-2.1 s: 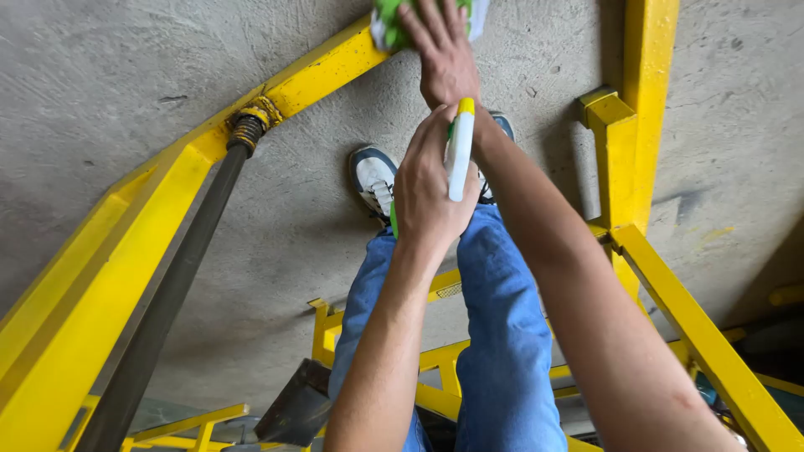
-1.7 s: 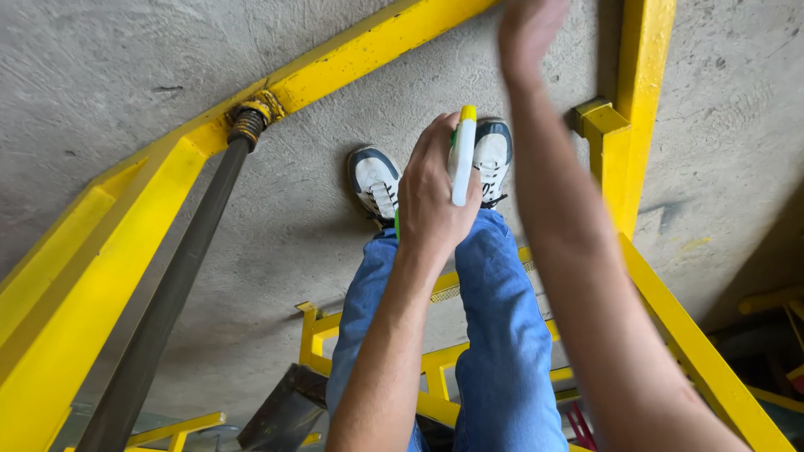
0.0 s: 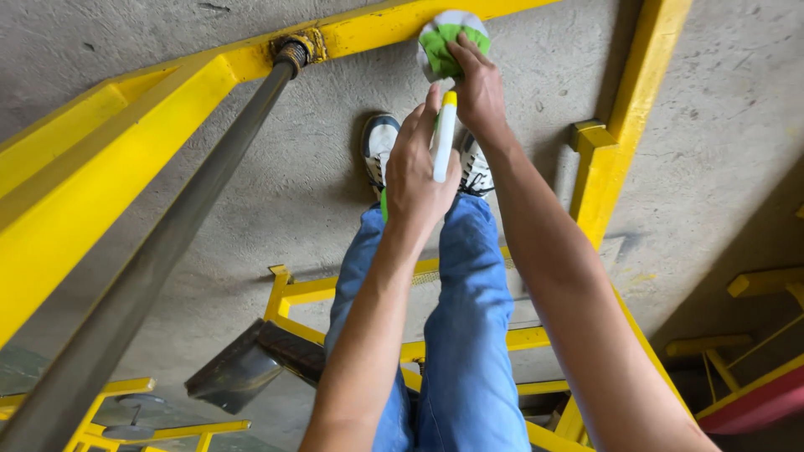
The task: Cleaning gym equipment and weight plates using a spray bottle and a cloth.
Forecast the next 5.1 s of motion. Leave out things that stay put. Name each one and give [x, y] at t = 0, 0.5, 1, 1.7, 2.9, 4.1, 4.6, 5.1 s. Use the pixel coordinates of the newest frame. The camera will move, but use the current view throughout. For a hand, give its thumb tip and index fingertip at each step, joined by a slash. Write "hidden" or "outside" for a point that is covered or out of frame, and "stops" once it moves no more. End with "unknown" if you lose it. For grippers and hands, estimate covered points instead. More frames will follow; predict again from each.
green spray bottle with white head: [435, 151] [496, 320] outside outside outside outside outside outside
green and white cloth: [450, 44] [561, 124] [698, 208] [567, 436] outside [15, 403] hidden hidden
left hand: [445, 150]/[431, 83] [505, 300]/[487, 237] outside outside outside outside outside outside
right hand: [462, 71]/[455, 37] [595, 138]/[568, 96] [770, 237]/[736, 164] outside/[599, 408] outside outside unknown

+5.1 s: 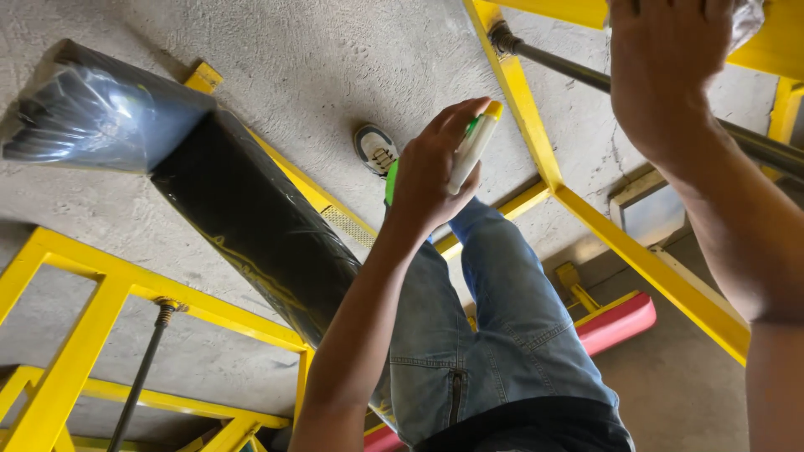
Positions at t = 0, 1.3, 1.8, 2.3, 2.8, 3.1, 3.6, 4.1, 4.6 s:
green spray bottle with white head: [459, 158] [479, 62] outside outside outside outside outside hidden hidden
left hand: [470, 161]/[483, 96] [502, 62]/outside outside outside outside outside outside unknown

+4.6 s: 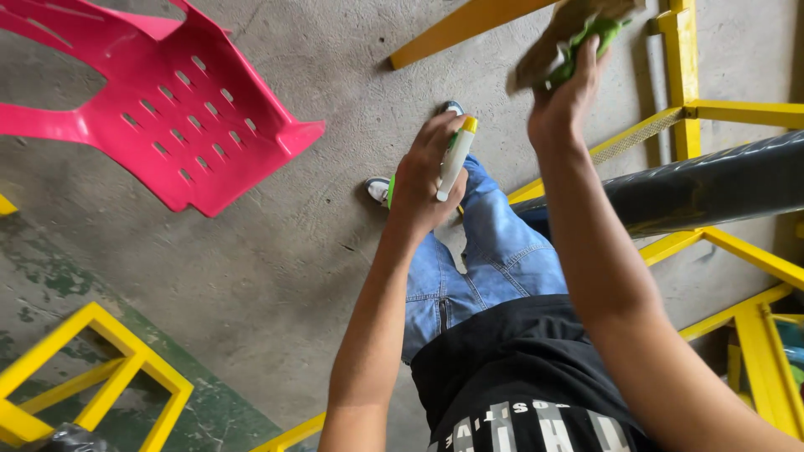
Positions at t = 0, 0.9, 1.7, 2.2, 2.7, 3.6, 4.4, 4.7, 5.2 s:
green spray bottle with white head: [447, 167] [546, 150] [717, 99] [756, 87] outside outside outside outside outside
green and white cloth: [575, 40] [536, 17] outside outside outside outside outside outside hidden
left hand: [459, 163]/[464, 116] [549, 149]/[569, 90] [726, 101]/[775, 18] [764, 95]/outside outside outside unknown
right hand: [587, 36]/[588, 19] outside outside outside outside outside outside outside unknown

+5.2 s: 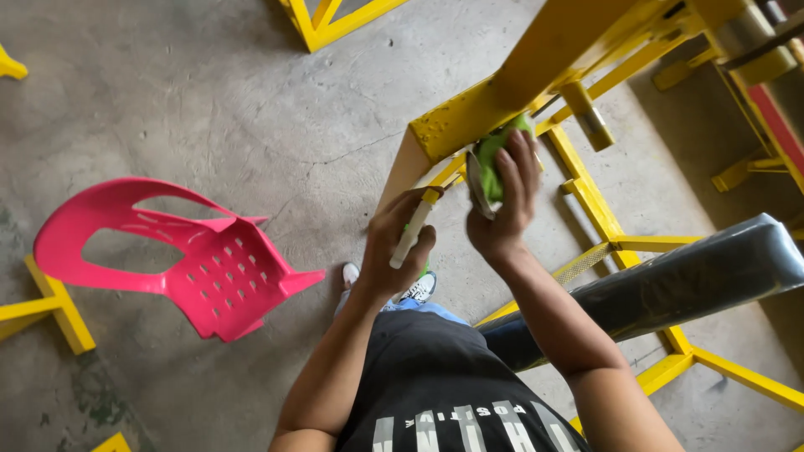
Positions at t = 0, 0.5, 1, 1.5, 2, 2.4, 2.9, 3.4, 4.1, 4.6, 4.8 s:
green spray bottle with white head: [412, 235] [352, 179] [336, 165] [329, 197] [304, 118] [290, 68] [288, 65] [309, 69] [356, 67] [347, 22] [341, 18]
green and white cloth: [495, 163] [433, 193] [422, 205] [506, 218] [397, 129] [392, 156] [415, 147] [410, 148] [409, 120] [456, 119] [438, 145]
left hand: [423, 228]/[433, 190] [364, 178]/[382, 150] [344, 169]/[366, 150] [331, 197]/[349, 181] [307, 124]/[334, 107] [289, 74]/[320, 70] [286, 71]/[317, 66] [308, 75]/[337, 71] [355, 71]/[389, 58] [344, 28]/[379, 27] [339, 23]/[371, 24]
right hand: [472, 174]/[494, 152] [433, 190]/[434, 175] [402, 201]/[403, 193] [471, 239]/[493, 238] [362, 145]/[377, 119] [366, 159]/[388, 149] [378, 165]/[402, 128] [367, 155]/[393, 139] [386, 105]/[395, 94] [450, 120]/[471, 94] [427, 149]/[452, 122]

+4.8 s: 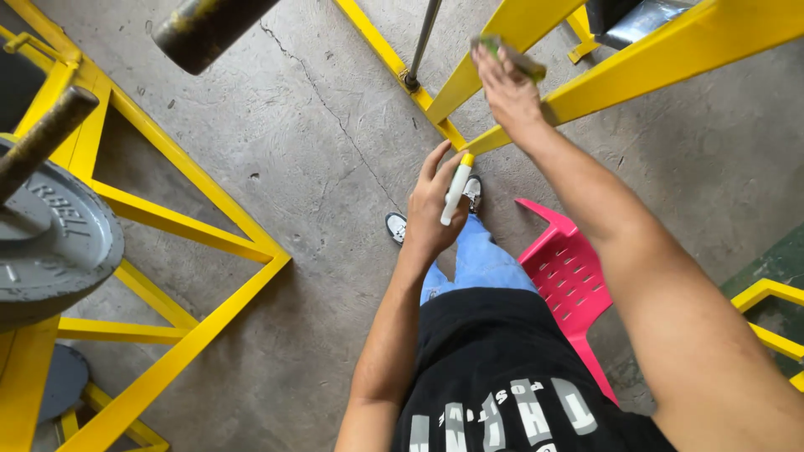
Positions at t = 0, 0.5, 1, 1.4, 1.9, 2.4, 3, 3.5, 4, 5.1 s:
green spray bottle with white head: [456, 195] [461, 190] [467, 189] [475, 184] [442, 187] [441, 186] [443, 181] [446, 184] [460, 193] [456, 198]
green and white cloth: [513, 59] [503, 60] [496, 61] [522, 45] [509, 46] [479, 69] [474, 85] [460, 96] [496, 131] [485, 138]
left hand: [458, 197]/[463, 154] [463, 197]/[470, 147] [474, 187]/[467, 148] [481, 179]/[469, 148] [447, 180]/[434, 156] [449, 181]/[434, 160] [450, 178]/[436, 157] [452, 180]/[440, 161] [466, 188]/[456, 170] [461, 193]/[449, 176]
right hand: [514, 76]/[479, 45] [527, 20]/[532, 43] [484, 88]/[472, 64] [484, 63]/[489, 57] [476, 68]/[478, 69] [464, 91]/[450, 79] [472, 105]/[456, 88] [453, 119]/[454, 114] [492, 153]/[486, 144] [477, 153]/[471, 143]

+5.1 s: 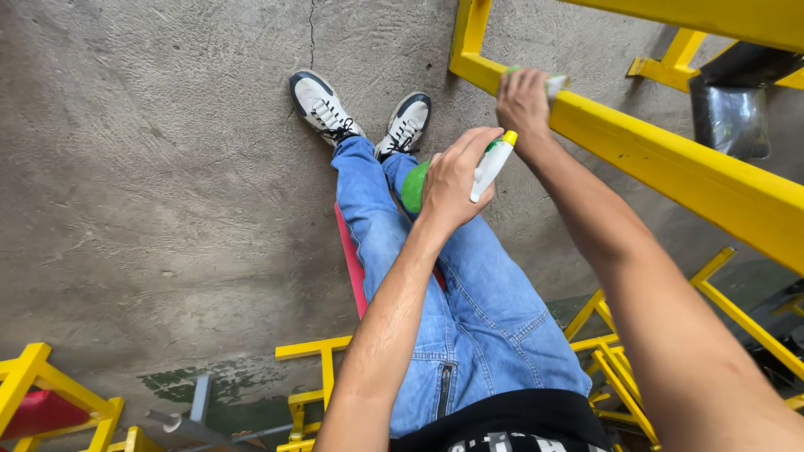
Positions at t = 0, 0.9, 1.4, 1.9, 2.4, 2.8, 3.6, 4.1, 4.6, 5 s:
green spray bottle with white head: [472, 173] [415, 438] outside hidden hidden hidden hidden hidden hidden hidden
green and white cloth: [540, 84] [438, 207] outside hidden hidden hidden hidden hidden hidden hidden
left hand: [486, 171]/[499, 128] [429, 428]/[409, 398] outside unknown
right hand: [509, 94]/[516, 69] [469, 236]/[436, 186] outside unknown

